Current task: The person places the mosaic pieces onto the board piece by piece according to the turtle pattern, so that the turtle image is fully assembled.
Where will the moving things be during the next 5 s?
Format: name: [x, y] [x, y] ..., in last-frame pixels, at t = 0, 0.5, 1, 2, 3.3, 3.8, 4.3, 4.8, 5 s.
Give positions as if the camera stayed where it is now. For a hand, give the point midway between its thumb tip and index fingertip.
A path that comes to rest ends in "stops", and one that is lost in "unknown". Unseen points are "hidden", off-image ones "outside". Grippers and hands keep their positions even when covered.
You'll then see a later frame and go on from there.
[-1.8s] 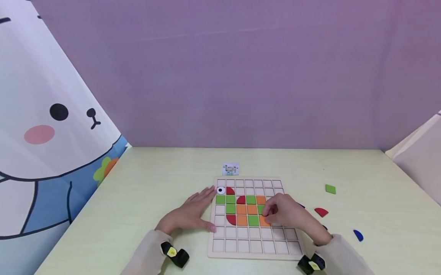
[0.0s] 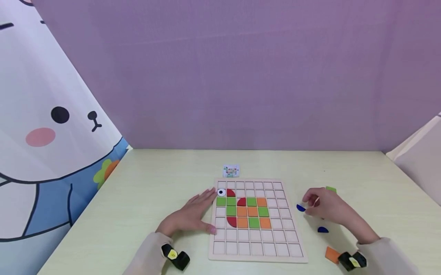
green square tile: [331, 189] [334, 191] [331, 190] [328, 197] [300, 202] [286, 202] [284, 203] [285, 208] [285, 212]
right hand: [304, 209] [323, 198] [329, 192] [327, 200] [299, 202] [285, 201] [284, 203] [284, 207] [283, 211]

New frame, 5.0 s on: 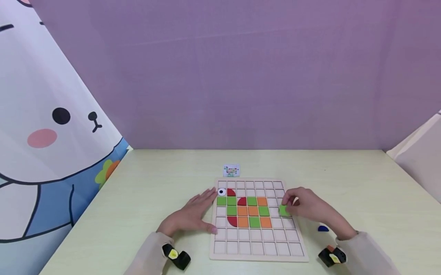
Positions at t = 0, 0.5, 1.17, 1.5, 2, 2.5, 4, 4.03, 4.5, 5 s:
green square tile: [285, 211] [279, 220] stops
orange square tile: [331, 248] [331, 248] [331, 248] [331, 248] [331, 248] [331, 248] [323, 246] [322, 246] [312, 239] [305, 232]
right hand: [283, 210] [277, 219] [275, 222] [275, 221] [289, 218] [313, 223] [323, 248] [322, 247] [312, 240] [305, 230]

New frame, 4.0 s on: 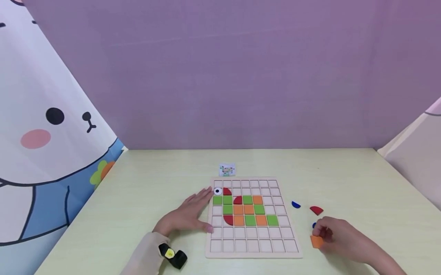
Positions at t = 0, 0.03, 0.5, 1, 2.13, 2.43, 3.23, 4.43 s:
orange square tile: [317, 241] [316, 241] [306, 234] [300, 228] [274, 208] [271, 209] stops
right hand: [317, 244] [316, 244] [306, 237] [300, 227] [273, 206] [270, 206] [269, 209] [276, 206]

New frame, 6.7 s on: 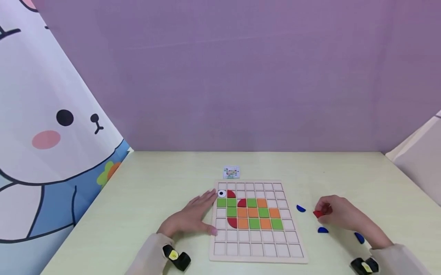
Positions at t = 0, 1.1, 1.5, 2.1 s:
red quarter-circle tile: [318, 213] [302, 204] [289, 199] [276, 200]
right hand: [317, 217] [302, 208] [287, 202] [276, 202]

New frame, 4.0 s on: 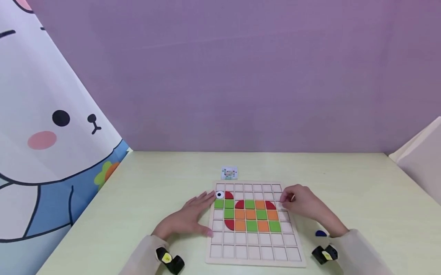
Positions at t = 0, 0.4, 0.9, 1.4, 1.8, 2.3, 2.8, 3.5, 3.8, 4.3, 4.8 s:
blue semicircle tile: hidden [299, 211] [299, 211] [297, 217] [298, 217] [296, 212] [285, 212] stops

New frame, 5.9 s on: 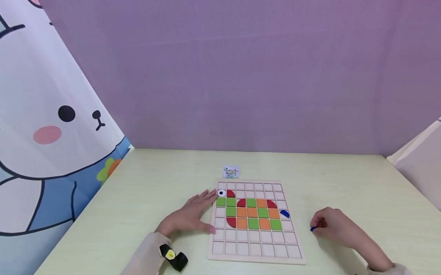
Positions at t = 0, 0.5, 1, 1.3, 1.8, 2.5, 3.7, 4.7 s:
blue semicircle tile: [314, 228] [300, 225] [284, 231] [278, 236] [278, 238] stops
blue semicircle tile: hidden hidden [358, 242] [358, 242] [358, 242] hidden [360, 239] [327, 228]
right hand: [313, 231] [298, 229] [282, 236] [275, 240] [274, 242] [307, 237] [358, 241] [325, 230]

